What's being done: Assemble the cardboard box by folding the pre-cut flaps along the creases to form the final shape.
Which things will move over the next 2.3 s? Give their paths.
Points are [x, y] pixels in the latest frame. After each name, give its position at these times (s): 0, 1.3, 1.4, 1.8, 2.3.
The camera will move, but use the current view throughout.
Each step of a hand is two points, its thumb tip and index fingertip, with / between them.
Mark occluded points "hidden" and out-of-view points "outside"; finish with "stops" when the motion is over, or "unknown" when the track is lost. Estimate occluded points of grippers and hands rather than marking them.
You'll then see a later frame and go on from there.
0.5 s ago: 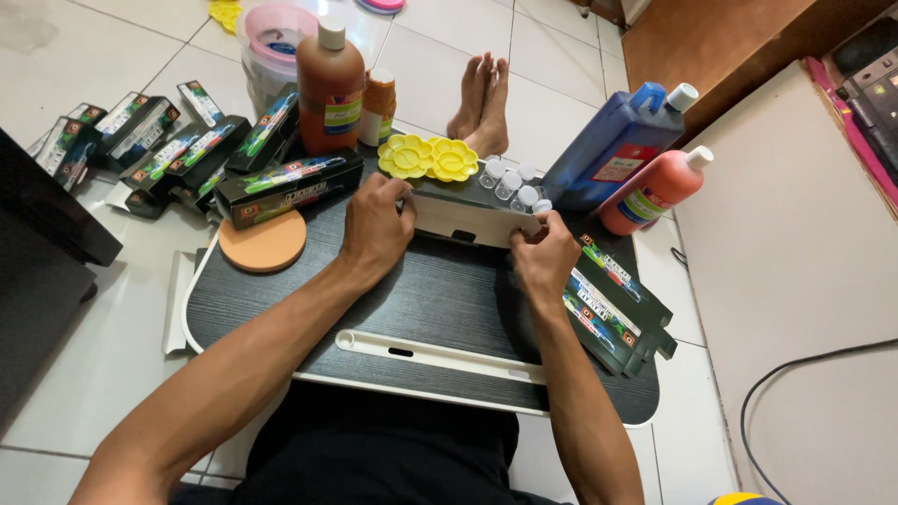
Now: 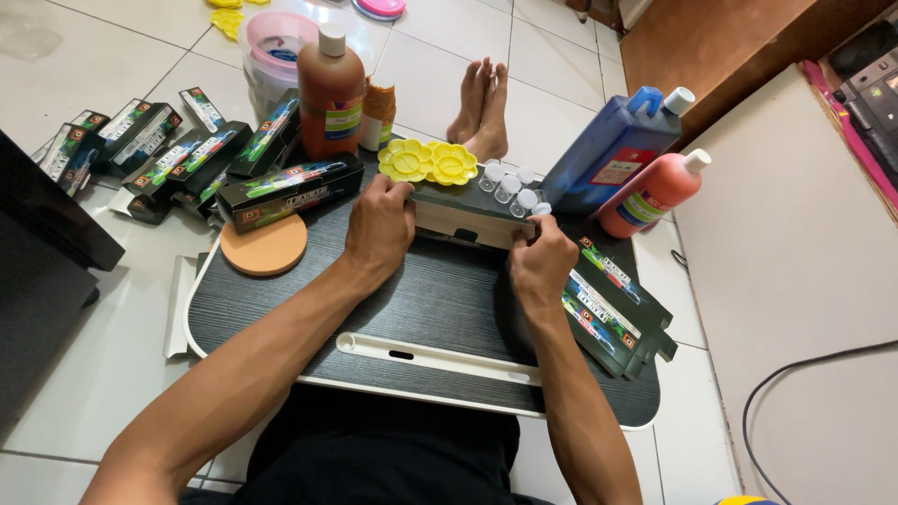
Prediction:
left hand: [409, 203]/[410, 194] [407, 209]/[407, 195] [416, 211]/[410, 186] [428, 211]/[422, 196] [433, 211]/[426, 198]
right hand: [519, 230]/[528, 221] [511, 233]/[516, 217] [518, 232]/[516, 213] [525, 238]/[516, 216] [486, 237]/[519, 217]

